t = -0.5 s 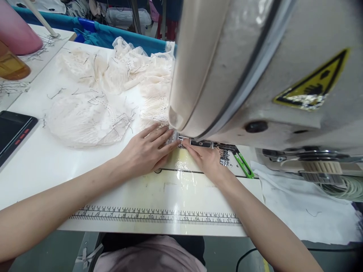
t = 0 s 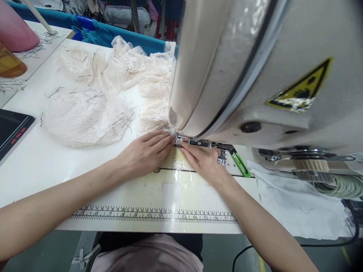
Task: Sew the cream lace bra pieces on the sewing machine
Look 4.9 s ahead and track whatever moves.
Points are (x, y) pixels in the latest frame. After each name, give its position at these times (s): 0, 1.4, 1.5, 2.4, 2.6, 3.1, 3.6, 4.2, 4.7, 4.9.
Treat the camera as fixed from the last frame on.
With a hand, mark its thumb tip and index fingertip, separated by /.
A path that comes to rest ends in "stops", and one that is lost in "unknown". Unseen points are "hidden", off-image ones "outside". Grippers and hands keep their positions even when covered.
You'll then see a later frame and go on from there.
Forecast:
cream lace bra cup piece: (85, 116) (85, 116) (85, 116) (85, 116) (91, 120) (90, 123) hidden (171, 194) (165, 176) (163, 174)
left hand: (167, 150)/(174, 145) (168, 150)/(174, 139) (168, 150)/(174, 139) (108, 123)/(106, 125) (98, 123)/(102, 131) (85, 114)/(90, 121) unknown
right hand: (182, 150)/(180, 144) (179, 153)/(179, 143) (182, 151)/(180, 143) (190, 148)/(188, 145) (189, 146)/(189, 142) (188, 146)/(189, 145) (190, 145)/(190, 144) (194, 148)/(186, 150) (188, 147)/(180, 143) (189, 148)/(181, 142)

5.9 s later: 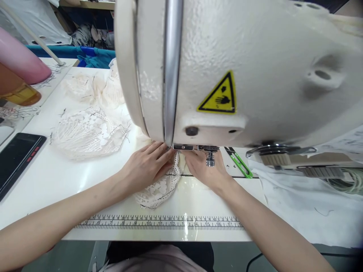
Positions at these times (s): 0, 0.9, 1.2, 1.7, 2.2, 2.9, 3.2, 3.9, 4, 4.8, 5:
cream lace bra cup piece: (159, 180) (161, 162) (162, 160) (164, 158) (161, 158) (162, 156) (163, 155) (161, 152) (161, 151) stops
left hand: (172, 163)/(176, 149) (143, 181)/(146, 178) (162, 183)/(164, 173) (168, 176)/(167, 171) (163, 169)/(161, 174) (165, 174)/(170, 165) (164, 171)/(172, 163) (166, 172)/(171, 165) (164, 170)/(169, 163) (160, 161)/(165, 156) (162, 161)/(166, 154)
right hand: (186, 157)/(175, 150) (178, 175)/(176, 168) (178, 168)/(177, 169) (182, 168)/(177, 171) (175, 173)/(172, 176) (178, 168)/(172, 171) (179, 166)/(174, 169) (178, 166)/(170, 168) (176, 167)/(169, 167) (174, 164)/(164, 164) (176, 160)/(169, 161)

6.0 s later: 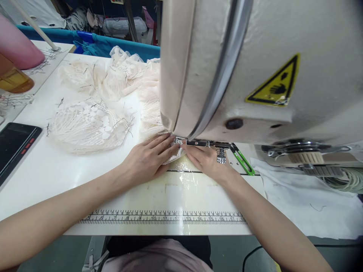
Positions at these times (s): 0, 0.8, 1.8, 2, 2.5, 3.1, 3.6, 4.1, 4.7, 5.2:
cream lace bra cup piece: (161, 144) (161, 142) (163, 144) (163, 143) (164, 144) (163, 143) (159, 137) (158, 135) stops
left hand: (172, 159)/(179, 146) (166, 157)/(170, 152) (168, 157)/(175, 147) (168, 158)/(176, 147) (168, 158)/(177, 146) (169, 159)/(176, 148) (164, 153)/(171, 144) (168, 154)/(175, 146) stops
right hand: (187, 150)/(180, 147) (184, 153)/(177, 154) (187, 154)/(179, 156) (189, 153)/(180, 156) (192, 149)/(186, 149) (188, 150)/(182, 148) (184, 151)/(178, 154) (183, 153)/(177, 155) (184, 153)/(176, 155) (188, 152)/(177, 152)

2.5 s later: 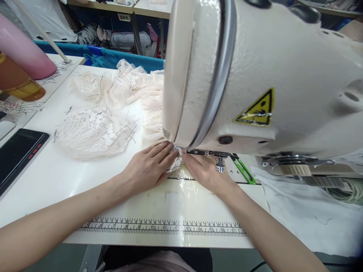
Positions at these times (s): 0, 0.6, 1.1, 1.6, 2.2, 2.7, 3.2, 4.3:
cream lace bra cup piece: (165, 151) (163, 150) (160, 144) (158, 143) (158, 141) stops
right hand: (192, 157)/(186, 156) (188, 158)/(183, 156) (184, 159)/(179, 162) (184, 160)/(178, 163) (184, 161)/(177, 163) (189, 159)/(177, 159) (189, 157)/(178, 154) (179, 165)/(177, 155)

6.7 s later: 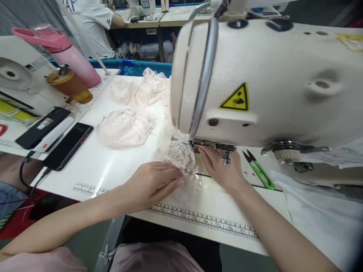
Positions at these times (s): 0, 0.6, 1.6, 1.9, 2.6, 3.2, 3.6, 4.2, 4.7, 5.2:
cream lace bra cup piece: (178, 166) (180, 175) (178, 166) (178, 162) (182, 153) (181, 156) (180, 155) stops
left hand: (181, 180)/(185, 179) (191, 163)/(194, 151) (188, 157)/(193, 147) (172, 191)/(181, 168) (174, 158)/(182, 158) (180, 157)/(191, 150) (174, 158)/(190, 151) (175, 159)/(191, 150) (180, 158)/(191, 150) (174, 156)/(191, 152)

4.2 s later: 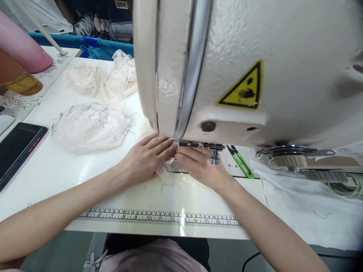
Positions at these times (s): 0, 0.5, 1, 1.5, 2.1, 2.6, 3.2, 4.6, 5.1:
cream lace bra cup piece: (164, 156) (165, 153) (164, 153) (162, 150) (162, 147) (164, 146) (165, 144) (161, 144) (159, 143)
left hand: (159, 160)/(175, 148) (165, 159)/(176, 149) (158, 157)/(175, 151) (159, 159)/(171, 149) (160, 159)/(169, 148) (165, 159)/(170, 146) (167, 157)/(172, 145) (156, 156)/(160, 156) (162, 157)/(158, 163)
right hand: (185, 156)/(177, 157) (185, 153)/(179, 154) (184, 155)/(174, 156) (181, 154)/(174, 155) (179, 157)/(172, 157) (183, 157)/(175, 157) (184, 154)/(177, 150) (176, 160)/(174, 160) (171, 165)/(166, 171)

